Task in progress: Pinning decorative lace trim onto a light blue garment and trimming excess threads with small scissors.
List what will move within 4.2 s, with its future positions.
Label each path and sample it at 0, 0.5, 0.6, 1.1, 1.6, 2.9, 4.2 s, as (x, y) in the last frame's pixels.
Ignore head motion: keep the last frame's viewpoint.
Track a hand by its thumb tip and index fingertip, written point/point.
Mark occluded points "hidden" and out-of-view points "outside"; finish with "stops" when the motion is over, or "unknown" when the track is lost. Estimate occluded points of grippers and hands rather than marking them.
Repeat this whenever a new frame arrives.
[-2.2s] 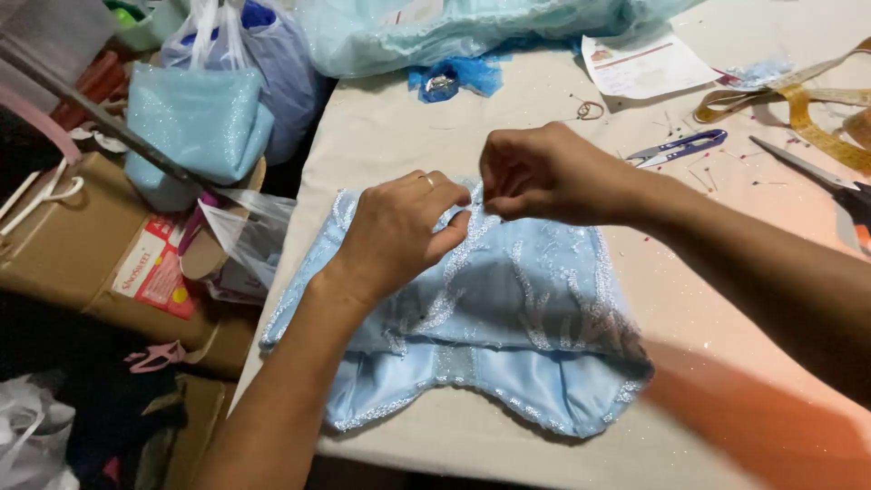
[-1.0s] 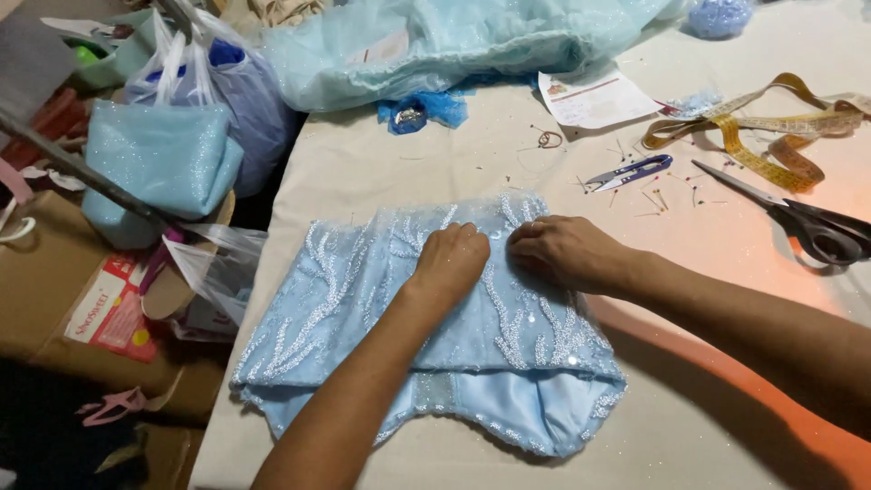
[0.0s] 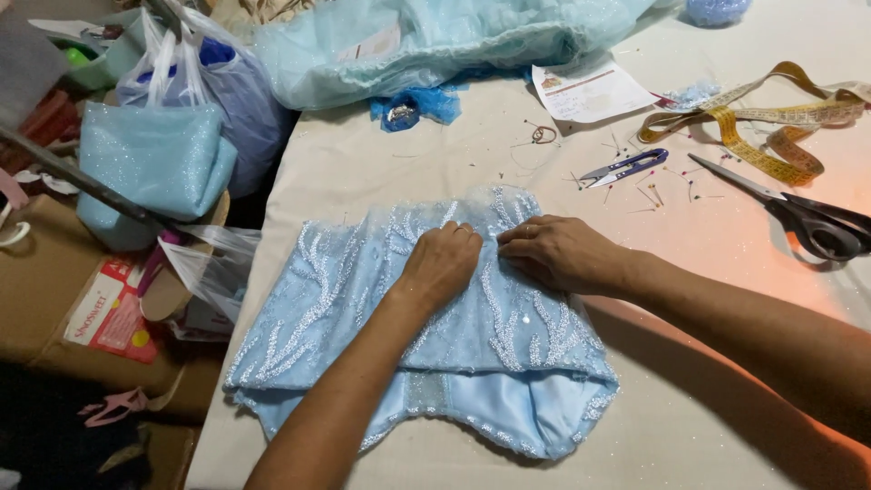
light blue beaded corset bodice: (425, 333) (425, 333) (424, 334) (428, 343) (428, 331) (479, 348) (474, 349)
left hand: (464, 245)/(465, 257) (466, 242)/(470, 256) (468, 244)/(471, 256) (462, 277)/(452, 247) (357, 259)/(338, 227) (360, 417)/(364, 383) (396, 353)/(398, 319)
right hand: (512, 263)/(500, 259) (506, 244)/(494, 237) (505, 245)/(492, 238) (514, 259)/(496, 239) (490, 259)/(469, 243) (466, 381)/(462, 374) (416, 294)/(421, 283)

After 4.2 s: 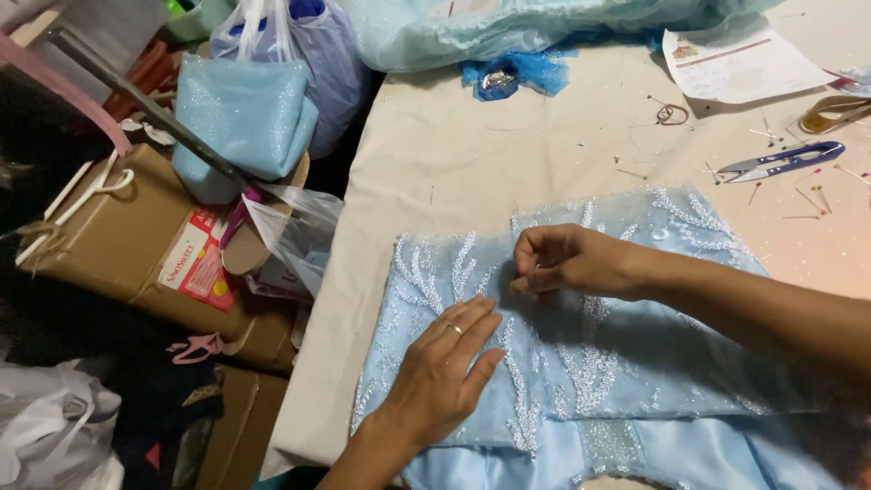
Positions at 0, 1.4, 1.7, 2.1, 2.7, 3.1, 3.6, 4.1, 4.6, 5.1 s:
light blue beaded corset bodice: (592, 361) (585, 354) (585, 352) (607, 373) (632, 367) (625, 367) (646, 365) (659, 362) stops
left hand: (499, 352)/(501, 314) (432, 288)/(426, 268) (426, 287)/(430, 273) (431, 297)/(432, 284) (522, 291)/(526, 273) (479, 316)/(490, 299) (540, 310)/(516, 293) (591, 320)/(548, 306) (615, 329)/(568, 299) (598, 326)/(575, 310)
right hand: (519, 288)/(527, 276) (490, 292)/(489, 293) (533, 290)/(533, 303) (617, 230)/(604, 244) (741, 212)/(739, 203) (636, 303)/(634, 319) (627, 289)/(629, 308) (629, 296)/(636, 300) (609, 304)/(611, 305) (601, 307)/(602, 314)

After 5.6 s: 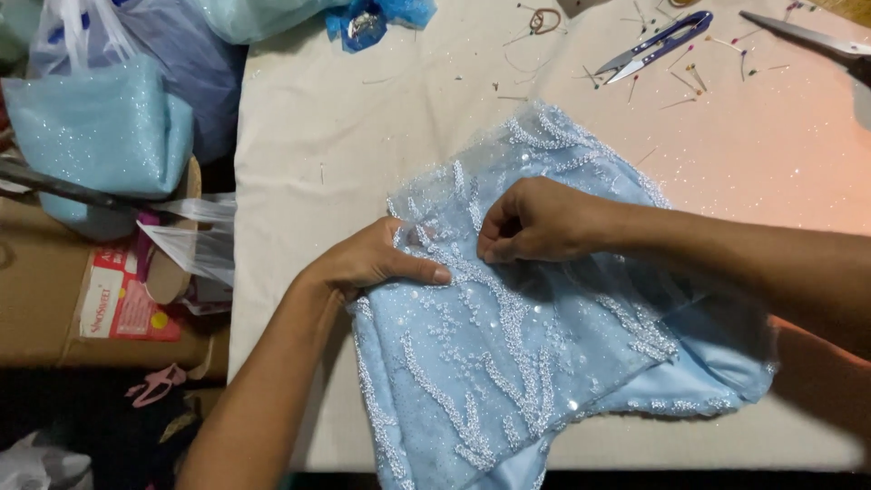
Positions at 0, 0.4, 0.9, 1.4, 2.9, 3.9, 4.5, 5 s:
light blue beaded corset bodice: (542, 299) (536, 303) (545, 309) (540, 309) (500, 313) (503, 343) (497, 330) (502, 320)
left hand: (470, 280)/(443, 256) (473, 281)/(450, 248) (479, 287)/(454, 251) (462, 280)/(443, 245) (494, 396)/(456, 307) (254, 478)/(250, 452) outside/(239, 474) outside
right hand: (487, 257)/(488, 263) (483, 266)/(479, 262) (484, 264)/(480, 265) (474, 272)/(470, 271) (667, 320)/(594, 254) (750, 133)/(759, 85) (791, 48)/(789, 64) outside

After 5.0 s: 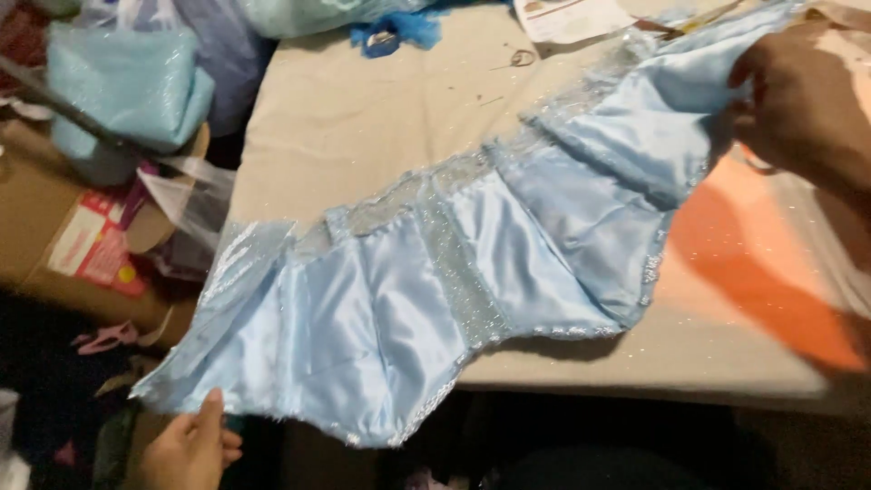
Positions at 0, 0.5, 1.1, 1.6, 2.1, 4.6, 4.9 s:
light blue beaded corset bodice: (456, 259) (468, 258) (462, 270) (472, 265) (473, 263) (453, 233) (457, 264)
small blue thread snips: hidden hidden hidden hidden hidden (585, 83) (532, 134)
left hand: (217, 392)/(238, 443) (213, 373)/(226, 408) (276, 317)/(258, 335) (290, 313)/(270, 331) (297, 323)/(266, 313) unknown
right hand: (732, 114)/(737, 84) (670, 174)/(673, 150) (571, 295)/(558, 217) (584, 297)/(560, 223) (592, 290)/(566, 220) (598, 87)/(588, 83) (620, 64)/(630, 71)

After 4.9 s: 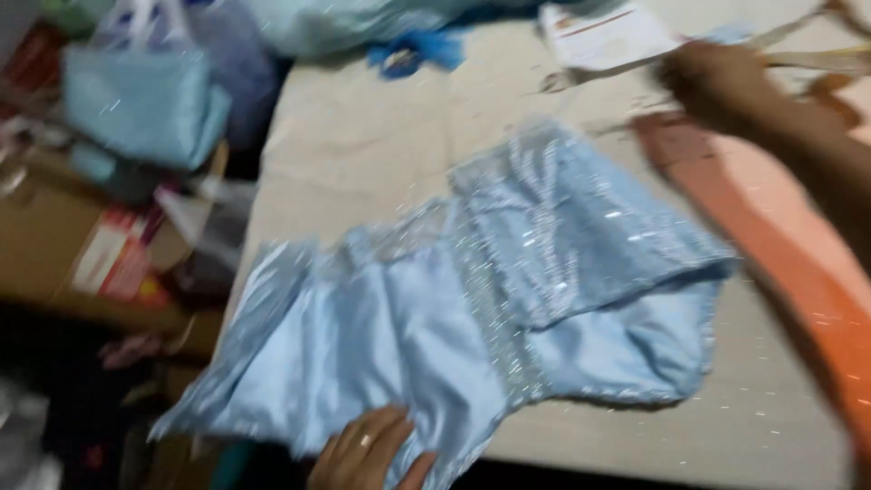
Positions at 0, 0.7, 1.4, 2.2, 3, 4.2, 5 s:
light blue beaded corset bodice: (487, 299) (489, 280) (489, 280) (489, 280) (489, 280) (489, 280) (494, 299)
small blue thread snips: (572, 166) (417, 322) (411, 318) (414, 316) (413, 318) (425, 291) (485, 477)
left hand: (431, 439)/(411, 424) (459, 416)/(408, 363) (463, 413)/(411, 359) (464, 412)/(413, 359) (465, 412)/(413, 361) (448, 463)/(385, 366) (400, 442)/(390, 442)
right hand: (676, 78)/(686, 84) (414, 338)/(430, 327) (408, 335)/(434, 327) (415, 329)/(441, 321) (415, 328)/(419, 320) (419, 305)/(436, 303) outside

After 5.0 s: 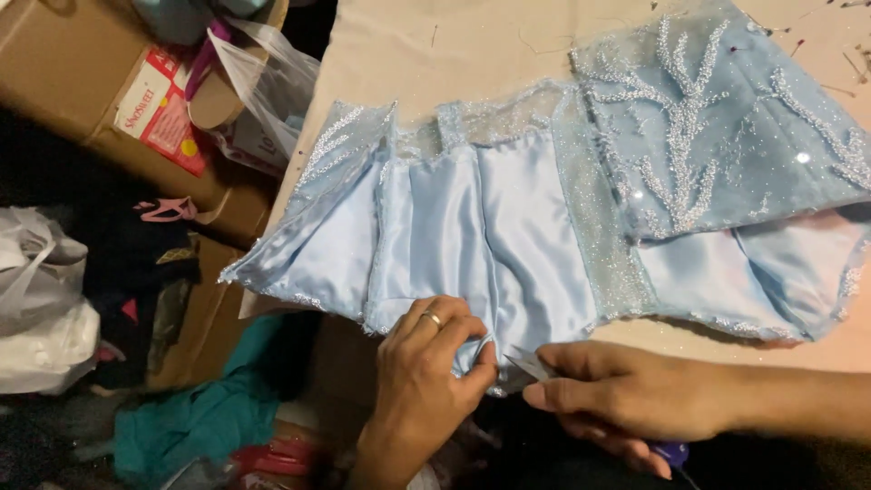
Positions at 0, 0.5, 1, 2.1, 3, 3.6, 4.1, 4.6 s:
small blue thread snips: (578, 389) (556, 398) (549, 394) (547, 390) (566, 370) (544, 384) (540, 381) (542, 376)
left hand: (485, 340)/(477, 337) (487, 331)/(485, 337) (486, 325)/(483, 331) (492, 325)/(487, 334) (481, 319)/(481, 322) stops
right hand: (525, 397)/(566, 407) (524, 339)/(499, 408) (519, 346)/(527, 397) (518, 344)/(530, 389) (546, 303)/(540, 356) (512, 333)/(519, 373) (510, 329)/(517, 365) (514, 324)/(516, 359)

